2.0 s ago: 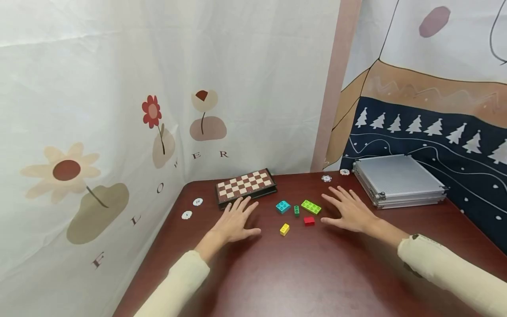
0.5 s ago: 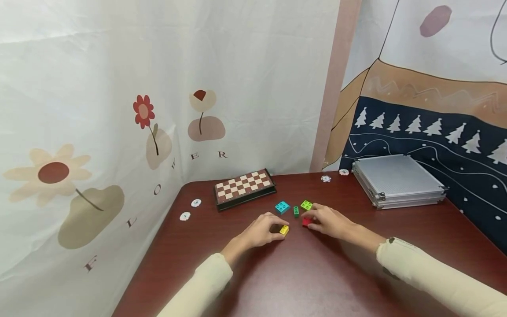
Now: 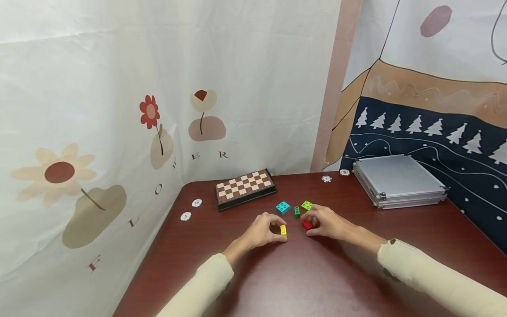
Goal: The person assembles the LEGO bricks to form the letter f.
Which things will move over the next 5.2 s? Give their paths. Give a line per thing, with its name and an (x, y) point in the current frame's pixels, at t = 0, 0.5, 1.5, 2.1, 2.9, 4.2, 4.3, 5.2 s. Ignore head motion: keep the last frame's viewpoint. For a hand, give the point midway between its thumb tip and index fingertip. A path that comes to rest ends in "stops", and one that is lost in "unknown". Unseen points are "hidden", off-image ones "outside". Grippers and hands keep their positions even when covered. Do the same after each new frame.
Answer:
red LEGO brick: (307, 225) (306, 226) (286, 226) stops
right hand: (298, 228) (298, 227) (277, 229) (276, 228) (275, 229) (301, 207) (301, 207) (300, 203)

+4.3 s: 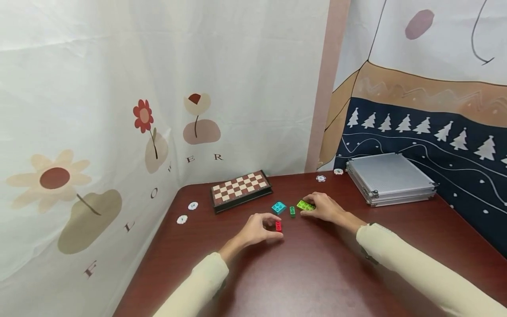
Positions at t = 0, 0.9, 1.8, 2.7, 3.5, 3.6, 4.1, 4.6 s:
long lime green LEGO brick: (306, 206) (305, 202) (284, 219) (279, 224) stops
right hand: (296, 207) (295, 203) (274, 223) (269, 227) stops

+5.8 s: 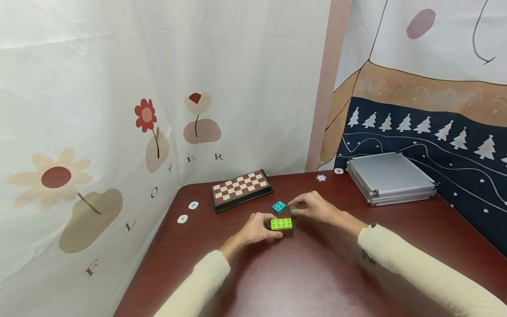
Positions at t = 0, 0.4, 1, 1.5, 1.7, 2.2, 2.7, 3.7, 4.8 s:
small dark green LEGO brick: (293, 210) (293, 210) (294, 208) (290, 211) (286, 213) (280, 219) stops
right hand: (284, 210) (287, 210) (286, 210) (282, 213) (278, 216) (271, 222) (270, 222) (270, 223) (273, 219)

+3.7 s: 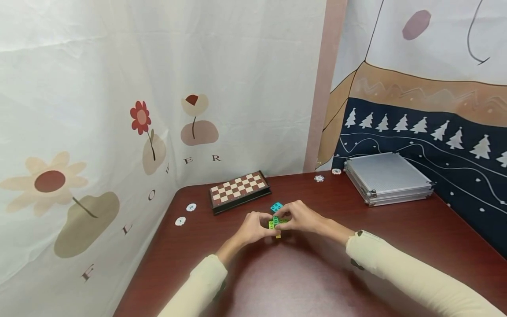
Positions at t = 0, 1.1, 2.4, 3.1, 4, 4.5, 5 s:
square turquoise LEGO brick: (276, 207) (276, 207) (277, 208) (289, 208) (279, 212) (279, 215) (280, 216)
right hand: (268, 224) (271, 220) (273, 208) (283, 209) (273, 215) stops

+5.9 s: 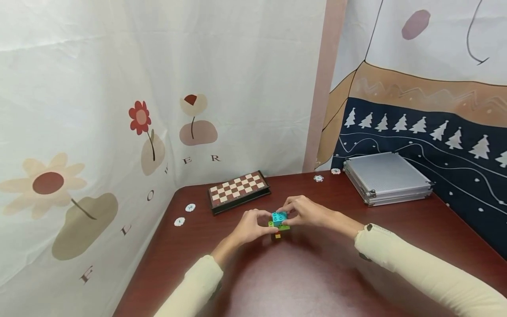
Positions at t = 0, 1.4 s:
square turquoise LEGO brick: (279, 217) (285, 209)
left hand: (270, 224) (276, 214)
right hand: (272, 220) (281, 210)

